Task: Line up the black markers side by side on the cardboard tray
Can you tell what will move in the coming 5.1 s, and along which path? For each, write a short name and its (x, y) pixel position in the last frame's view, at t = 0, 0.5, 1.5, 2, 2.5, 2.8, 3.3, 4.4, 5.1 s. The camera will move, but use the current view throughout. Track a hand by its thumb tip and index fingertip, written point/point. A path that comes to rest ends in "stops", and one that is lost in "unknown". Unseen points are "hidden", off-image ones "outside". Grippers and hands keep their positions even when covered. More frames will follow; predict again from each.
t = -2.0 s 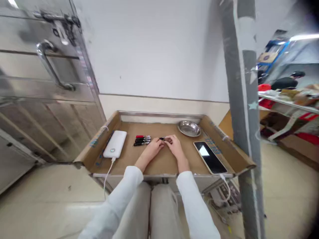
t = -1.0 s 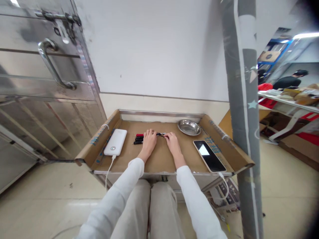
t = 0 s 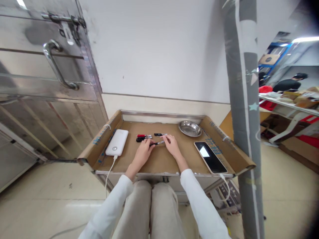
black marker: (157, 143) (161, 131) (160, 139) (160, 138) stops
black marker: (143, 141) (143, 141) (143, 141) (143, 140) (155, 146) (162, 138) (158, 137) (160, 142) (160, 139)
left hand: (153, 145)/(154, 143) (160, 128)/(159, 125) (158, 143)/(158, 140) (152, 140)/(151, 138) (152, 148)/(152, 147) (163, 137)/(161, 132) (152, 134)/(150, 132) (158, 144)/(158, 145) (155, 141)/(155, 139)
right hand: (164, 136)/(160, 138) (167, 135)/(164, 134) (163, 142)/(161, 141) (165, 140)/(163, 140) (164, 138)/(161, 139) (165, 138)/(163, 139) (167, 139)/(166, 136) (164, 147)/(162, 144) (162, 145)/(161, 146)

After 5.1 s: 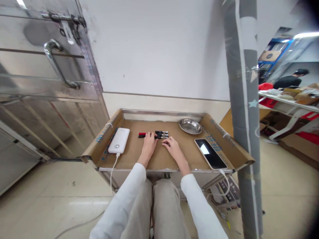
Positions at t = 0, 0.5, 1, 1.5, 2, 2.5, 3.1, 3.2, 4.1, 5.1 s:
black marker: (144, 136) (145, 136) (158, 137) (160, 137) (158, 136) (161, 140) stops
red marker: (145, 133) (145, 133) (145, 133) (145, 133) (145, 133) (145, 133) (145, 133) (145, 133) (161, 148) (157, 136)
left hand: (156, 139)/(157, 137) (149, 137)/(149, 135) (159, 139)/(160, 138) (159, 138)/(156, 133) (152, 135)/(151, 131) (157, 142)/(159, 141) (158, 140)/(158, 140) (154, 137)/(155, 136) (161, 152)/(162, 146) (158, 137)/(154, 134)
right hand: (163, 143)/(162, 144) (167, 141)/(164, 141) (166, 141)/(163, 132) (164, 142)/(161, 139) (166, 139)/(164, 138) (165, 143)/(161, 139) (168, 142)/(167, 142) (168, 142)/(166, 142) (170, 142)/(164, 139) (163, 145)/(161, 142)

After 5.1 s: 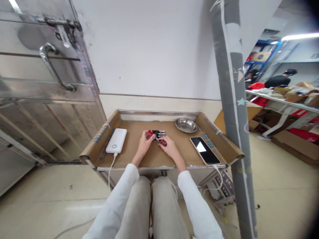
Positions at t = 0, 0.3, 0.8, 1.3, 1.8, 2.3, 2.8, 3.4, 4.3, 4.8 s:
red marker: (154, 135) (151, 140) (159, 143) (159, 142) (158, 142) (158, 142) (158, 141) (159, 141) stops
left hand: (154, 136)/(151, 133) (151, 140)/(150, 137) (158, 144)/(160, 143) (155, 144)/(155, 144) (142, 138)/(143, 136) (142, 136)/(143, 135) (150, 140)/(152, 139) (154, 138)/(154, 138) (156, 137)/(156, 137) (157, 139)/(157, 137)
right hand: (159, 144)/(158, 141) (161, 146)/(161, 142) (162, 146)/(160, 146) (163, 144)/(162, 144) (171, 138)/(169, 138) (171, 138)/(170, 138) (169, 139)/(166, 139) (164, 143)/(163, 144) (162, 137)/(160, 137) (161, 139)/(157, 138)

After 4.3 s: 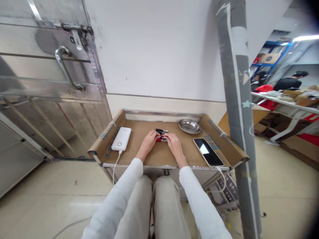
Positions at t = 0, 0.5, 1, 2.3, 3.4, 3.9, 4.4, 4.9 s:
red marker: (161, 139) (161, 139) (161, 137) (146, 133) stops
left hand: (159, 137)/(160, 137) (160, 138)/(161, 137) (162, 139)/(162, 138) (157, 139)/(159, 139) (162, 142)/(163, 141) (161, 140)/(161, 138) (158, 137)/(159, 136) (159, 137)/(161, 134)
right hand: (165, 137)/(163, 137) (164, 139)/(160, 138) (170, 136)/(167, 135) (166, 140)/(165, 140) (170, 137)/(168, 137) (169, 137)/(168, 137) (165, 142)/(163, 129) (165, 141)/(166, 128)

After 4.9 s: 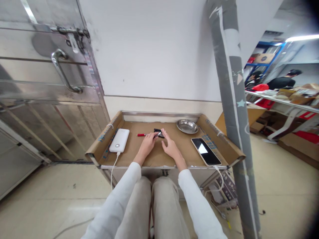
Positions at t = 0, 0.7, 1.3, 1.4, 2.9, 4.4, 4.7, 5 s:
black marker: (160, 135) (160, 135) (160, 135) (160, 136) (161, 136) (162, 138) (160, 137) (145, 138)
black marker: (157, 135) (145, 136) stops
left hand: (157, 138)/(159, 134) (145, 138)/(147, 137) (155, 138)/(157, 138) (155, 138)/(157, 137) (159, 139)/(160, 139) (162, 140)/(160, 139) (160, 139)/(160, 138) (150, 137)/(149, 136)
right hand: (163, 142)/(163, 129) (166, 140)/(162, 137) (164, 140)/(163, 138) (164, 140)/(164, 139) (166, 140)/(166, 139) (169, 139)/(167, 138) (165, 140)/(162, 135) (163, 140)/(160, 132)

